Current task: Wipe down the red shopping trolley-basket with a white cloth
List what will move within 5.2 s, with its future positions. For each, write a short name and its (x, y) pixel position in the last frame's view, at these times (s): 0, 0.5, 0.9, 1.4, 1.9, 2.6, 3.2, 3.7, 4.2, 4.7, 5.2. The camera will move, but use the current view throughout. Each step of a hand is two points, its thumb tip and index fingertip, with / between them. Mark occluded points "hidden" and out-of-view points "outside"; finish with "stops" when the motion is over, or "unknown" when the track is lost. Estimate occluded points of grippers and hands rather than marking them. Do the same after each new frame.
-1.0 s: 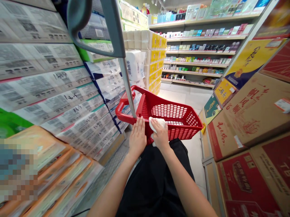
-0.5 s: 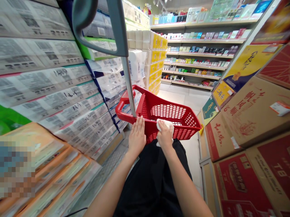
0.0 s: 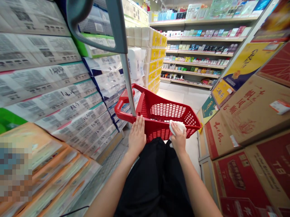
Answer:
white cloth: (178, 127) (155, 122) (182, 128) (166, 124) (154, 122) (155, 122) (181, 128) (169, 125) (153, 121) (180, 128) (167, 125)
right hand: (174, 135)/(170, 122) (152, 132)/(145, 119) (175, 134)/(172, 122) (164, 134)/(159, 121) (150, 130)/(144, 118) (151, 130)/(146, 118) (175, 133)/(172, 122) (167, 135)/(162, 122) (148, 130)/(143, 118) (174, 134)/(172, 122) (165, 134)/(159, 122)

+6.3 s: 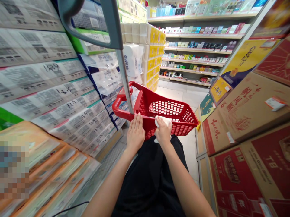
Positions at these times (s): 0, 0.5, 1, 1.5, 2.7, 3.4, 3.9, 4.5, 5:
white cloth: (164, 122) (175, 124) (152, 120) (169, 123) (164, 122) (165, 122) (172, 124) (204, 133) (180, 128)
red shopping trolley-basket: (155, 111) (155, 111) (155, 111) (155, 111) (155, 111) (155, 112) (159, 110) (162, 111) (159, 112)
left hand: (142, 128)/(142, 115) (142, 129)/(142, 115) (142, 129)/(142, 116) (141, 129)/(142, 115) (141, 130)/(142, 115) (141, 130)/(142, 115) (149, 124)/(151, 112) (164, 129)/(169, 119) (165, 131)/(169, 122)
right hand: (159, 128)/(155, 117) (172, 132)/(167, 120) (149, 129)/(142, 117) (164, 129)/(161, 118) (163, 131)/(157, 119) (163, 130)/(157, 118) (166, 130)/(163, 119) (202, 139)/(199, 128) (173, 132)/(169, 122)

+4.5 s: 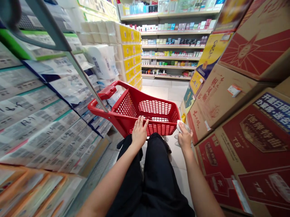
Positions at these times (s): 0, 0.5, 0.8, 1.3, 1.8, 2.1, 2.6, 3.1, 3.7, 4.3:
white cloth: (183, 127) (159, 126) (159, 134) (181, 137) (169, 138) (181, 139) (173, 139) (158, 137) (171, 139) (184, 140)
red shopping trolley-basket: (140, 112) (137, 113) (135, 118) (133, 119) stops
left hand: (144, 129)/(148, 119) (145, 131)/(148, 122) (144, 143)/(148, 131) (145, 146)/(148, 132) (144, 148)/(147, 133) (144, 147)/(147, 132) (146, 145)/(147, 133) stops
right hand: (181, 133)/(178, 122) (152, 131)/(148, 121) (155, 143)/(148, 131) (177, 145)/(175, 132) (166, 148)/(161, 135) (175, 147)/(172, 133) (171, 148)/(165, 135) (151, 146)/(145, 133) (165, 148)/(161, 134) (182, 148)/(178, 135)

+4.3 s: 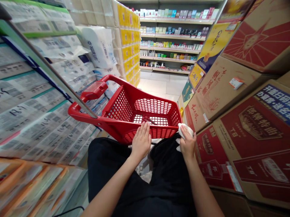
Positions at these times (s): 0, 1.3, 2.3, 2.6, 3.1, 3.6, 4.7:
white cloth: (186, 131) (171, 129) (186, 132) (163, 128) (182, 130) (168, 129) (184, 132)
right hand: (183, 138)/(180, 127) (168, 138)/(162, 126) (183, 138)/(179, 127) (157, 136)/(152, 124) (178, 138)/(176, 125) (165, 138)/(159, 126) (179, 137)/(176, 125)

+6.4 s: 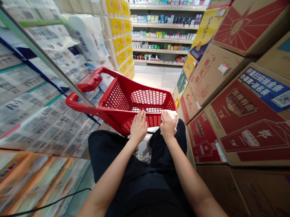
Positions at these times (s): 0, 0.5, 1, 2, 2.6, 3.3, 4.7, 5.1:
white cloth: (170, 116) (176, 116) (155, 115) (163, 115) (155, 115) (161, 115) (178, 116) (158, 116)
right hand: (163, 122)/(161, 111) (172, 123)/(168, 111) (150, 122)/(145, 112) (159, 123)/(153, 113) (150, 121)/(146, 112) (154, 121)/(150, 111) (175, 122)/(172, 112) (151, 122)/(145, 112)

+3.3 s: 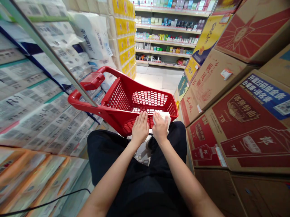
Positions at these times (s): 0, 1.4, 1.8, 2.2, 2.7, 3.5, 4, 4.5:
white cloth: (163, 118) (180, 119) (159, 117) (179, 120) (175, 119) (155, 115) (176, 117) (159, 116)
right hand: (155, 123)/(152, 113) (177, 124)/(174, 115) (152, 124)/(147, 114) (176, 123)/(173, 115) (176, 118)/(181, 109) (151, 122)/(147, 111) (174, 124)/(173, 113) (158, 124)/(153, 113)

